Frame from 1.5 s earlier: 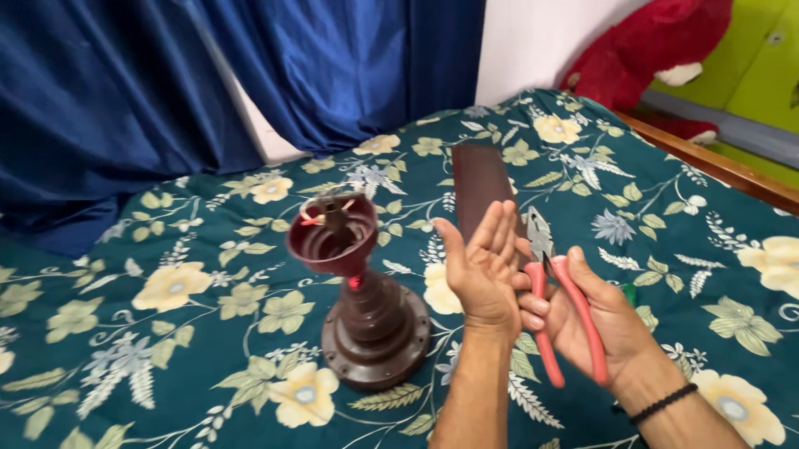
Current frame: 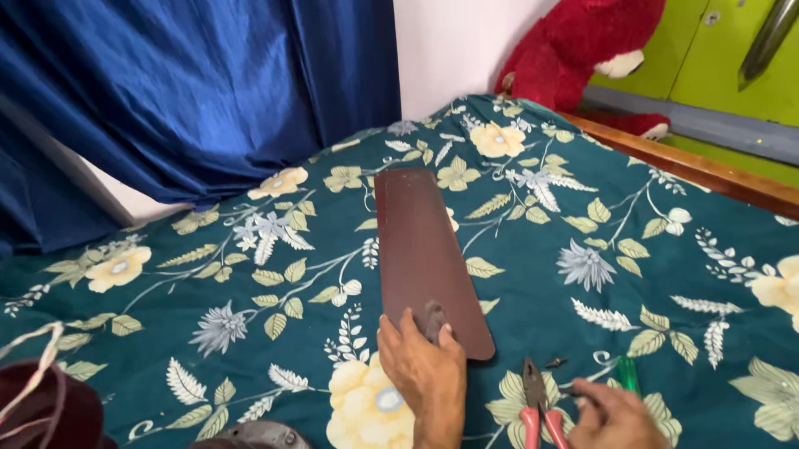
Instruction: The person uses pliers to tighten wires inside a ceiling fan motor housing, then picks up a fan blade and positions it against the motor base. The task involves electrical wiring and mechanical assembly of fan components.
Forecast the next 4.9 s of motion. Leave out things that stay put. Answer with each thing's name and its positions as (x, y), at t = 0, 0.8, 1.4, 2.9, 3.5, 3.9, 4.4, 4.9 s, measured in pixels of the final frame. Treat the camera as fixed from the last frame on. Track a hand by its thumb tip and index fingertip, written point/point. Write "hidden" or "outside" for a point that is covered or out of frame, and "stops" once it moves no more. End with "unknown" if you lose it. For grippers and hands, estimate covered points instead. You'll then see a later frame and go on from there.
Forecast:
brown ceiling fan blade: (422, 259) (435, 270) (437, 276) hidden outside outside outside outside
left hand: (447, 333)/(402, 311) (438, 326)/(401, 326) (434, 323)/(432, 309) unknown
right hand: (581, 405)/(575, 382) (580, 405)/(585, 396) (579, 404)/(592, 378) unknown

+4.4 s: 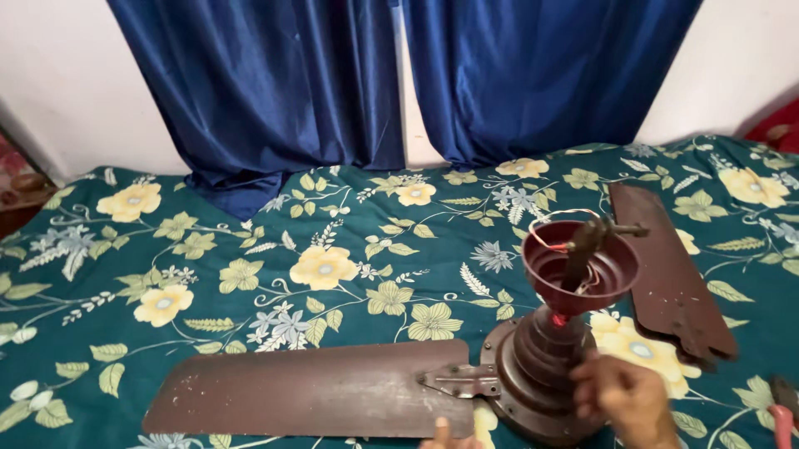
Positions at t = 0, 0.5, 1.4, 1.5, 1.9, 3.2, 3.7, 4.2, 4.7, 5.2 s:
brown ceiling fan blade: (318, 392) (311, 374) (313, 372) (316, 371) (353, 381) (367, 396) (332, 399) (339, 398) (405, 369) (405, 369)
left hand: (465, 404)/(450, 389) (484, 380)/(473, 380) (417, 384)/(419, 384) (421, 380)/(423, 380) (484, 365)/(481, 370) (432, 356)/(441, 359) (409, 374)/(428, 374) (403, 382)/(430, 382) (405, 342)/(426, 331) (535, 355)/(543, 325)
right hand: (586, 358)/(574, 364) (593, 366)/(587, 377) (586, 370)/(581, 373) (585, 366)/(583, 367) (587, 365)/(584, 366) (578, 391)/(587, 385) (571, 397)/(586, 380) (574, 402)/(588, 405) (548, 333)/(502, 327) (662, 365)/(588, 343)

